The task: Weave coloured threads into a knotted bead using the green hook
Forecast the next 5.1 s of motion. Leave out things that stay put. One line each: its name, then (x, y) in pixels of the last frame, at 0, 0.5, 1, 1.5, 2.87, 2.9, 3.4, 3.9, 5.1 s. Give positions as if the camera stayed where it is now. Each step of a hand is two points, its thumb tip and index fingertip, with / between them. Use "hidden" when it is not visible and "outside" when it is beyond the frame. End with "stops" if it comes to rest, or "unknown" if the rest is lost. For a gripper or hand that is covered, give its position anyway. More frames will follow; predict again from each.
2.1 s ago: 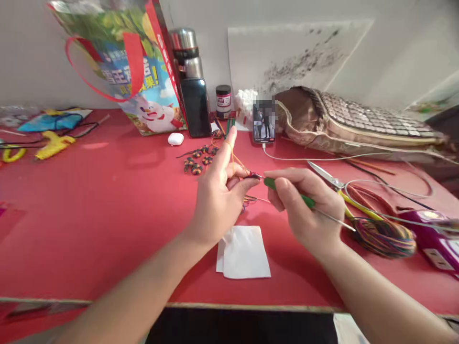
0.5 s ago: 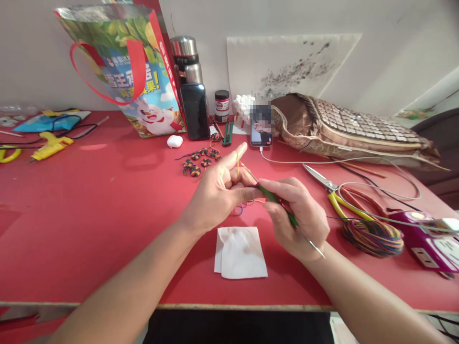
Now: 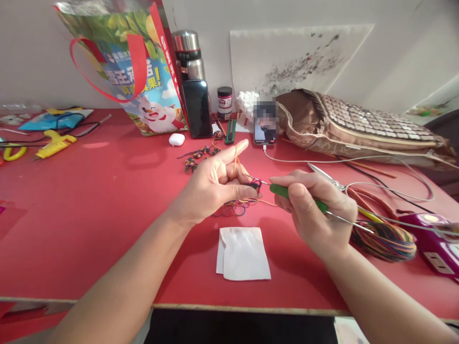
green-handled crochet hook: (298, 198) (307, 197) (319, 198) (295, 183) (291, 182) (290, 182) (286, 187) (287, 188) (313, 185)
multicoloured knotted bead with trailing thread: (254, 185) (251, 186) (250, 203) (259, 180) (250, 173) (249, 173) (253, 176) (258, 177) (260, 192)
left hand: (268, 202)/(244, 139) (263, 195)/(253, 137) (261, 209)/(272, 159) (276, 189)/(255, 138) (268, 172)/(234, 132) (269, 173)/(233, 131) (259, 176)/(236, 133) (268, 176)/(241, 135) (265, 191)/(258, 145)
right hand: (285, 187)/(272, 184) (292, 185)/(277, 186) (306, 183)/(293, 197) (298, 163)/(281, 176) (286, 168)/(273, 171) (284, 169)/(273, 171) (276, 178)/(268, 172) (280, 178)/(274, 166) (311, 154)/(292, 180)

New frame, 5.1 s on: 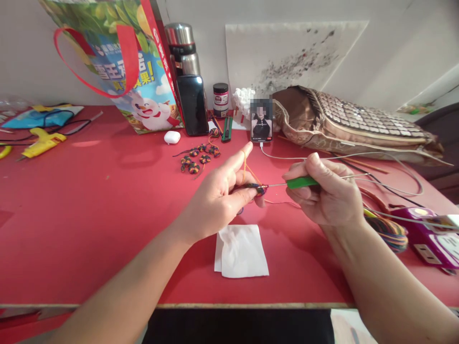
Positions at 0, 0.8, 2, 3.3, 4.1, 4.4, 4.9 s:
green-handled crochet hook: (310, 181) (304, 189) (302, 182) (315, 183) (292, 175) (289, 176) (286, 195)
multicoloured knotted bead with trailing thread: (257, 189) (251, 180) (254, 178) (251, 186) (254, 171) (256, 174) (256, 184)
left hand: (262, 188)/(255, 142) (253, 177)/(237, 139) (258, 178)/(241, 128) (256, 191)/(275, 148) (262, 172)/(257, 138) (260, 170)/(245, 130) (273, 181)/(238, 126)
right hand: (308, 150)/(288, 177) (303, 164)/(277, 180) (316, 156)/(286, 174) (299, 159)/(293, 177) (291, 160)/(277, 162) (283, 165)/(272, 165) (270, 188)/(257, 174)

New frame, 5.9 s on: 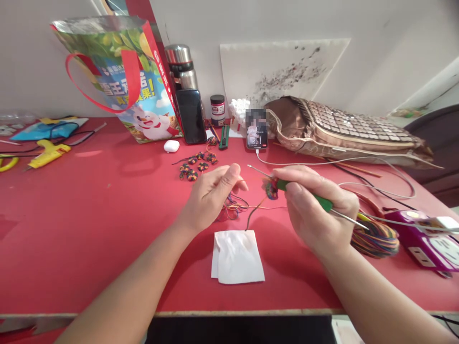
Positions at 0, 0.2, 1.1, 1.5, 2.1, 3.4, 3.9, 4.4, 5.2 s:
green-handled crochet hook: (303, 195) (309, 183) (287, 192) (281, 194) (279, 193) (297, 190) (296, 188) (296, 189) (278, 202)
multicoloured knotted bead with trailing thread: (271, 188) (280, 177) (258, 188) (253, 186) (249, 181) (256, 205) (251, 197) (247, 192) (249, 184)
left hand: (249, 165)/(248, 195) (254, 180)/(238, 214) (264, 187)/(256, 159) (261, 184)/(253, 157) (260, 181)/(244, 145) (256, 205)/(267, 169) (252, 197)/(261, 165) (246, 194)/(253, 162) (255, 183)/(244, 161)
right hand: (284, 184)/(275, 173) (291, 175)/(280, 163) (274, 180)/(261, 177) (271, 187)/(261, 178) (269, 185)/(254, 177) (292, 164)/(277, 192) (290, 160)/(282, 191) (293, 160)/(281, 186) (257, 197)/(247, 191)

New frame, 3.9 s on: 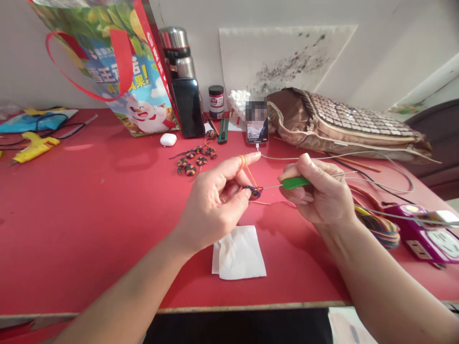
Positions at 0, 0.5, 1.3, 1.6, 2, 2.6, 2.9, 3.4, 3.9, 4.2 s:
green-handled crochet hook: (301, 182) (301, 183) (283, 196) (281, 198) (269, 215) (278, 211) (285, 204) (297, 184) (283, 180) (282, 180)
multicoloured knotted bead with trailing thread: (253, 192) (249, 186) (250, 179) (249, 179) (242, 177) (239, 174) (239, 176) (247, 183) (250, 174) (246, 171)
left hand: (255, 192)/(264, 159) (248, 189)/(256, 156) (258, 177)/(246, 155) (255, 175)/(245, 155) (249, 179)/(240, 146) (238, 175)/(241, 146) (236, 175)/(248, 151) (249, 184)/(257, 160) (257, 176)/(247, 152) (256, 174)/(249, 149)
right hand: (297, 152)/(286, 185) (301, 152)/(285, 180) (260, 192)/(250, 185) (257, 193)/(249, 183) (245, 196)/(238, 180) (253, 195)/(246, 187) (260, 190)/(247, 191) (279, 173)/(275, 185) (283, 163)/(269, 169) (280, 164)/(267, 170)

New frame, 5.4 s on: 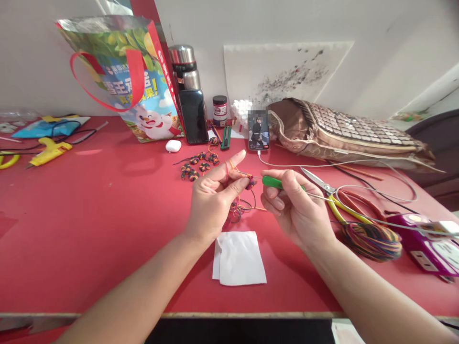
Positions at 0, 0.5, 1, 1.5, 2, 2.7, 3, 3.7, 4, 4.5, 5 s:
green-handled crochet hook: (281, 185) (277, 187) (274, 190) (273, 190) (272, 195) (274, 192) (276, 191) (286, 189) (287, 189) (294, 189) (299, 189)
multicoloured knotted bead with trailing thread: (250, 182) (247, 184) (248, 184) (249, 185) (248, 184) (246, 182) (246, 181) (244, 178) (243, 178) (238, 180) (239, 184)
left hand: (258, 176)/(246, 151) (253, 175)/(252, 160) (254, 176)/(251, 182) (254, 175)/(240, 151) (256, 176)/(238, 149) (253, 175)/(239, 150) (250, 175)/(238, 148) (249, 171)/(240, 141) (248, 171)/(241, 144) (244, 172)/(243, 145) (247, 174)/(252, 157)
right hand: (282, 168)/(266, 175) (272, 176)/(262, 174) (269, 180)/(257, 177) (267, 178)/(256, 177) (267, 189)/(254, 177) (266, 190)/(258, 179) (268, 189)/(261, 177) (278, 185)/(265, 176) (279, 186)/(267, 176) (285, 185)/(273, 177) (292, 183)/(278, 181)

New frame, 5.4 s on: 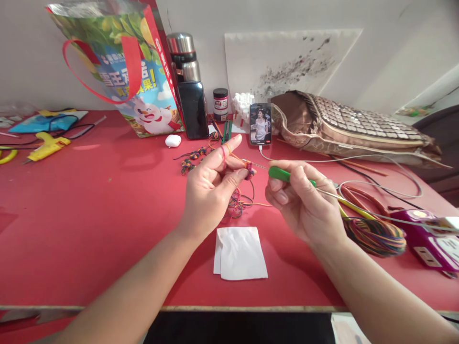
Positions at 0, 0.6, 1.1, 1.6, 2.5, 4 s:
green-handled crochet hook: (290, 178) (286, 180) (284, 181) (279, 178) (290, 180) (303, 188)
multicoloured knotted bead with trailing thread: (249, 171) (256, 175) (253, 177) (253, 176) (254, 182) (254, 188)
left hand: (255, 164)/(248, 140) (268, 174)/(257, 146) (264, 177)/(250, 144) (263, 176)/(250, 146) (267, 187)/(265, 160) (257, 190)/(263, 177)
right hand: (292, 167)/(275, 167) (287, 168)/(271, 168) (282, 169)/(267, 171) (277, 165)/(266, 168) (296, 149)/(270, 173) (315, 155)/(284, 180)

